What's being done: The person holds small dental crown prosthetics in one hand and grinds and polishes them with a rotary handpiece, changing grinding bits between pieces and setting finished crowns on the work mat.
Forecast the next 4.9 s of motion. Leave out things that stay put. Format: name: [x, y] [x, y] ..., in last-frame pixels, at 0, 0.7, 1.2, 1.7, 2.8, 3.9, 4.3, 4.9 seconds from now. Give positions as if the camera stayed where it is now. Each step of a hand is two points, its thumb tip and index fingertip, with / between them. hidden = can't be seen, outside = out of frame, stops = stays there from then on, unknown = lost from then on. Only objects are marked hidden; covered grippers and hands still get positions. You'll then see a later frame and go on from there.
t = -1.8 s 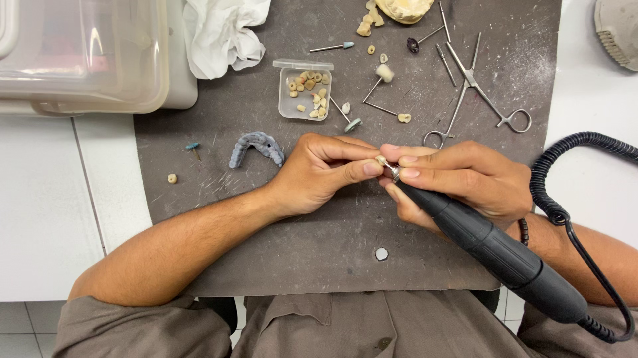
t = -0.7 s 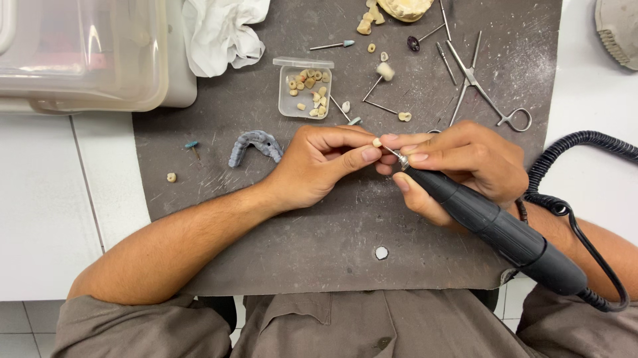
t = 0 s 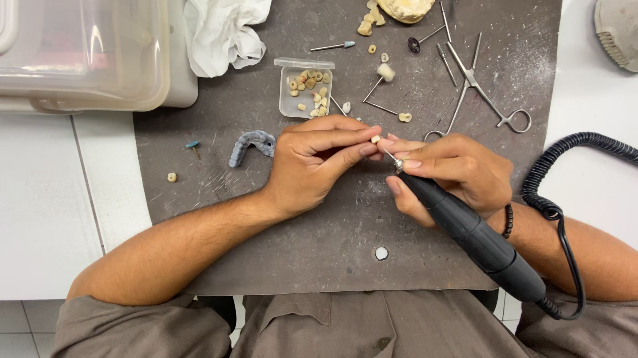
black rotary handpiece: [474, 233] [455, 206] [457, 206] [458, 208] [457, 204] [498, 236] [471, 256] [469, 257]
ivory dental crown: [375, 139] [379, 145] [380, 150] [382, 153] [378, 143] [378, 155] [382, 169] [382, 167]
thin metal grinding bur: [389, 155] [444, 108] [446, 107] [444, 109] [442, 107] [400, 156] [391, 171] [390, 172]
left hand: [368, 147]/[380, 133] [368, 153]/[381, 144] [369, 158]/[382, 144] [373, 159]/[383, 145] [369, 153]/[378, 145] [368, 159]/[374, 147] [371, 174]/[375, 160] [372, 173]/[375, 158]
right hand: [390, 175]/[411, 158] [391, 153]/[420, 129] [390, 156]/[424, 132] [392, 157]/[423, 133] [390, 154]/[422, 132] [399, 177]/[423, 160] [390, 197]/[406, 181] [388, 196]/[400, 182]

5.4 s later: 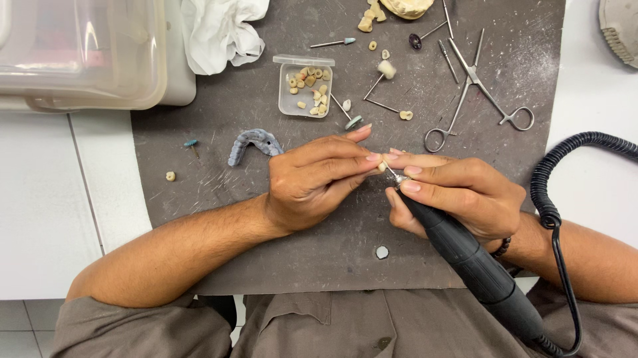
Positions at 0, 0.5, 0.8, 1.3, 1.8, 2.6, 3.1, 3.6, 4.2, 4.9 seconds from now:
black rotary handpiece: [471, 258] [468, 258] [469, 258] [469, 256] [472, 252] [468, 253] [464, 254] [468, 258] [574, 133] [445, 116]
thin metal grinding bur: [391, 170] [389, 170] [389, 171] [387, 172] [392, 170] [387, 170] [388, 169] [381, 172] [440, 169] [455, 204]
left hand: [373, 171]/[376, 159] [372, 171]/[374, 157] [372, 172]/[375, 158] [370, 169]/[375, 154] [371, 167]/[379, 152] [371, 165]/[376, 152] [372, 168]/[374, 154] [369, 164]/[373, 150] [370, 165]/[370, 155] [438, 91]/[462, 79]
right hand: [386, 195]/[401, 181] [388, 193]/[402, 181] [386, 195]/[400, 180] [386, 195]/[397, 179] [392, 197]/[404, 179] [392, 203]/[400, 182] [389, 194]/[400, 177] [385, 206]/[394, 187] [464, 148]/[477, 154] [438, 122]/[431, 163]

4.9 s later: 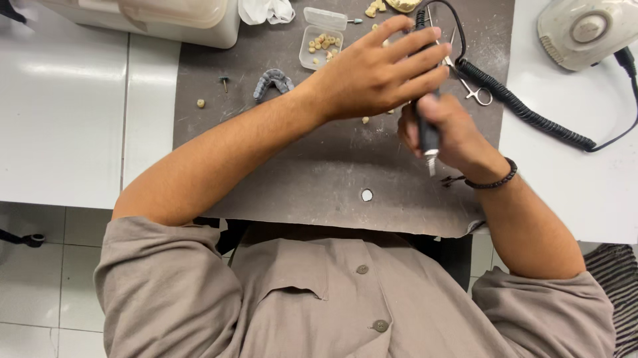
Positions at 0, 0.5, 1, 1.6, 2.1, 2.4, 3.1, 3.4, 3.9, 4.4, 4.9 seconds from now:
black rotary handpiece: [427, 94] [545, 49] [494, 57] [454, 78] [452, 82] [453, 79] [443, 80] [454, 74] [435, 74] [431, 79] [384, 128]
thin metal grinding bur: [432, 168] hidden hidden hidden hidden hidden hidden hidden hidden [352, 42] [332, 85]
left hand: [422, 78]/[440, 64] [589, 59]/[582, 23] [605, 1]/[579, 26] [529, 45]/[488, 84] [541, 23]/[521, 67] [535, 15]/[527, 49] [504, 39]/[498, 72] [463, 3]/[446, 49] [416, 15]/[402, 41] [349, 72]/[336, 64] [281, 138]/[287, 137]
right hand: [421, 94]/[414, 135] outside [446, 17]/[465, 29] [477, 26]/[422, 73] [481, 23]/[420, 76] [463, 24]/[429, 40] [471, 27]/[414, 85] [478, 18]/[427, 82] [440, 42]/[410, 85] [394, 88]/[428, 92] [367, 150]/[395, 133]

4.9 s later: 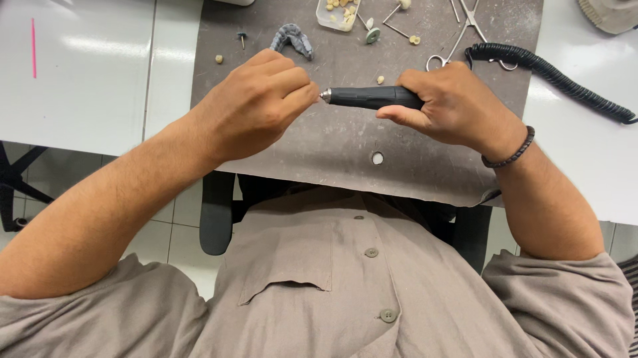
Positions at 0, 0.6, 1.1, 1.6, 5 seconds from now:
black rotary handpiece: [401, 97] [410, 94] [409, 103] [402, 104] [385, 79]
thin metal grinding bur: [349, 51] [330, 94] hidden hidden hidden
teal polishing disc bit: [241, 37] [241, 37] [241, 37] [241, 37] outside
left hand: [295, 101]/[301, 100] [304, 104]/[312, 83] [330, 115]/[329, 109] [318, 109]/[318, 103] [412, 72]/[400, 88]
right hand: [381, 120]/[412, 104] [390, 110]/[424, 93] [388, 123]/[416, 107] [383, 126]/[411, 110] outside

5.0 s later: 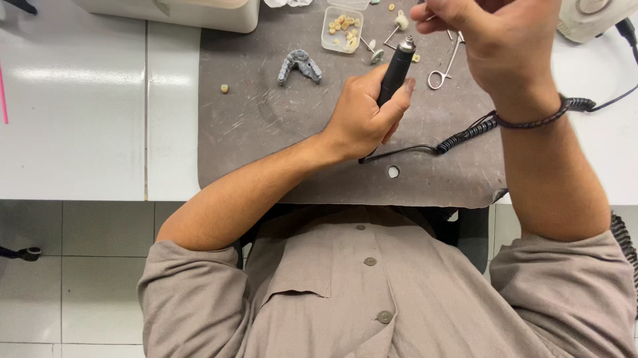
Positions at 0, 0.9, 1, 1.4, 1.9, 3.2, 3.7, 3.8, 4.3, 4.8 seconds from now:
black rotary handpiece: [387, 94] [381, 98] [381, 98] [380, 98] [380, 99] [382, 99] [383, 99] [384, 97] [352, 47] [363, 54]
teal polishing disc bit: [420, 3] [415, 23] [415, 23] [409, 29] [408, 34] [411, 39] [409, 39] [411, 37] hidden hidden
left hand: [413, 87]/[401, 102] [406, 92]/[404, 100] [407, 92]/[403, 100] [406, 90]/[402, 99] [405, 91]/[400, 101] [408, 91]/[398, 105] [409, 89]/[403, 101] [407, 90]/[401, 103] [375, 27]/[380, 34] [373, 30]/[375, 17]
right hand: outside [416, 30]/[416, 14] [415, 32]/[417, 16] [408, 32]/[411, 20] [411, 39]/[409, 32] [415, 44]/[412, 36] [412, 41]/[410, 34] [410, 44]/[412, 22] [353, 105]/[353, 31] [363, 86]/[374, 21]

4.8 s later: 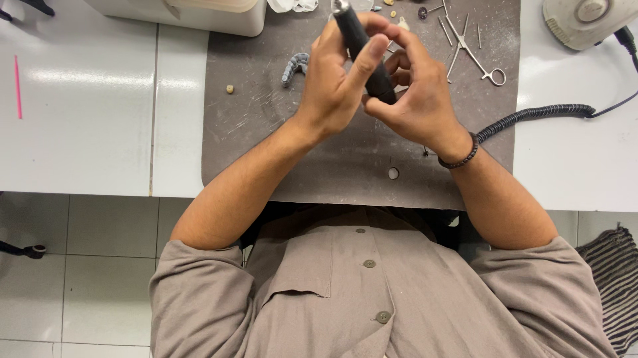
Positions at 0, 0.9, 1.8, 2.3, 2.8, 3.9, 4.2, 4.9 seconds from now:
black rotary handpiece: [365, 58] [489, 28] [452, 110] [449, 118] [449, 117] [455, 115] [454, 117] [451, 120]
ivory dental crown: hidden hidden [386, 103] [396, 118] stops
teal polishing disc bit: hidden hidden [405, 108] [401, 129] [400, 129] [402, 121] [400, 127] [398, 130]
left hand: [374, 34]/[377, 22] [392, 105]/[391, 96] [379, 112]/[387, 85] [387, 126]/[387, 112] [387, 128]/[386, 113] [386, 130]/[390, 112] stops
right hand: [365, 89]/[376, 26] [468, 36]/[477, 23] [403, 119]/[418, 105] [378, 147]/[422, 131] [378, 146]/[423, 131] stops

